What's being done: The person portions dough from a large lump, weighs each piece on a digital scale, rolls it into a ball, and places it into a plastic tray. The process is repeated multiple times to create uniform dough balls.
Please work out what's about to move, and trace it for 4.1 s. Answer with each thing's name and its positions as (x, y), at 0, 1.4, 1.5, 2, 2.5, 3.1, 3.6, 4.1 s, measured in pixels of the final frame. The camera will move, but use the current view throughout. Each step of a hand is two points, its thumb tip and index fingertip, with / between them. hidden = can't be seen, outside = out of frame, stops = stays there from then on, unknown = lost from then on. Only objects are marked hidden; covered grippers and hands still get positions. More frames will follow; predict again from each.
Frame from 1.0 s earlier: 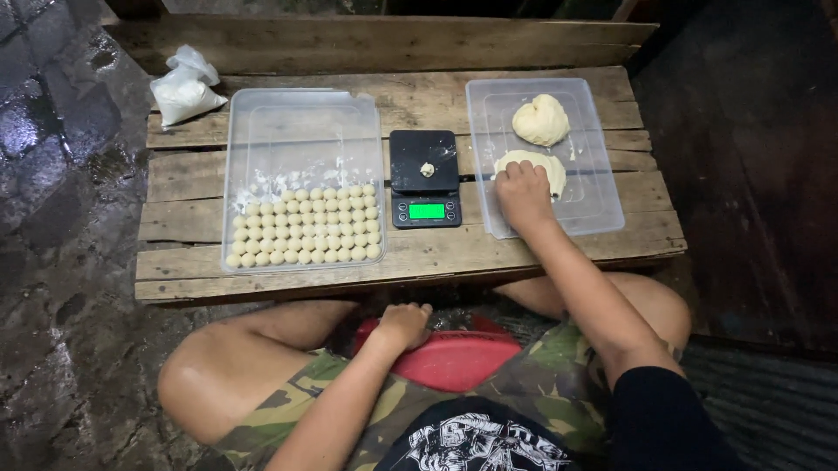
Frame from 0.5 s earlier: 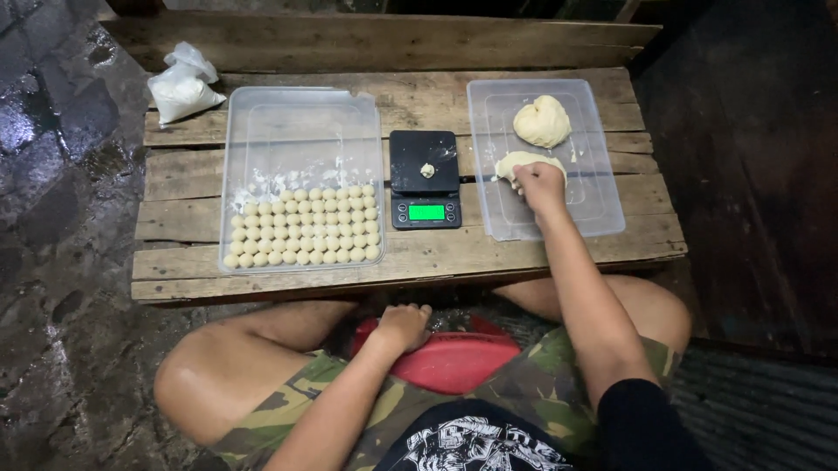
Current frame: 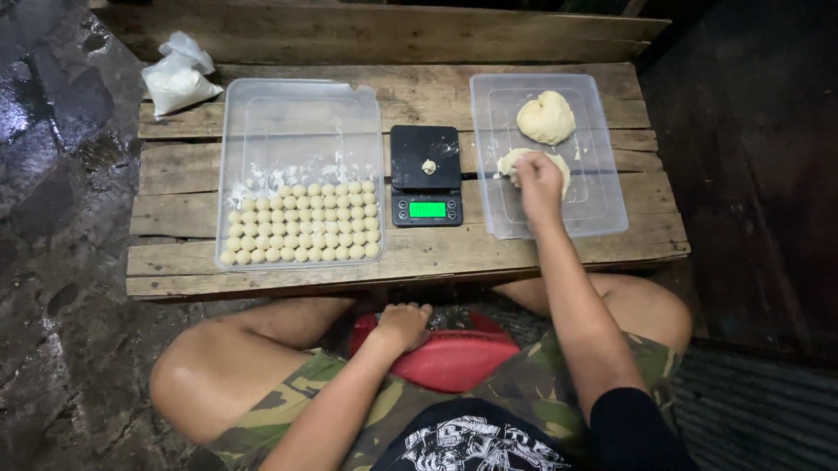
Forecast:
left hand: (430, 331)/(425, 312) (447, 285)/(458, 276) (434, 249)/(439, 242) (423, 173)/(423, 154) (472, 192)/(475, 179) (509, 184)/(512, 187) (433, 179)/(446, 162) (452, 167)/(438, 167)
right hand: (520, 159)/(514, 164) (519, 221)/(529, 208) (524, 220)/(534, 207) (535, 215)/(546, 205) (534, 214)/(551, 194) (520, 217)/(539, 189) (523, 215)/(546, 190) (539, 215)/(554, 197)

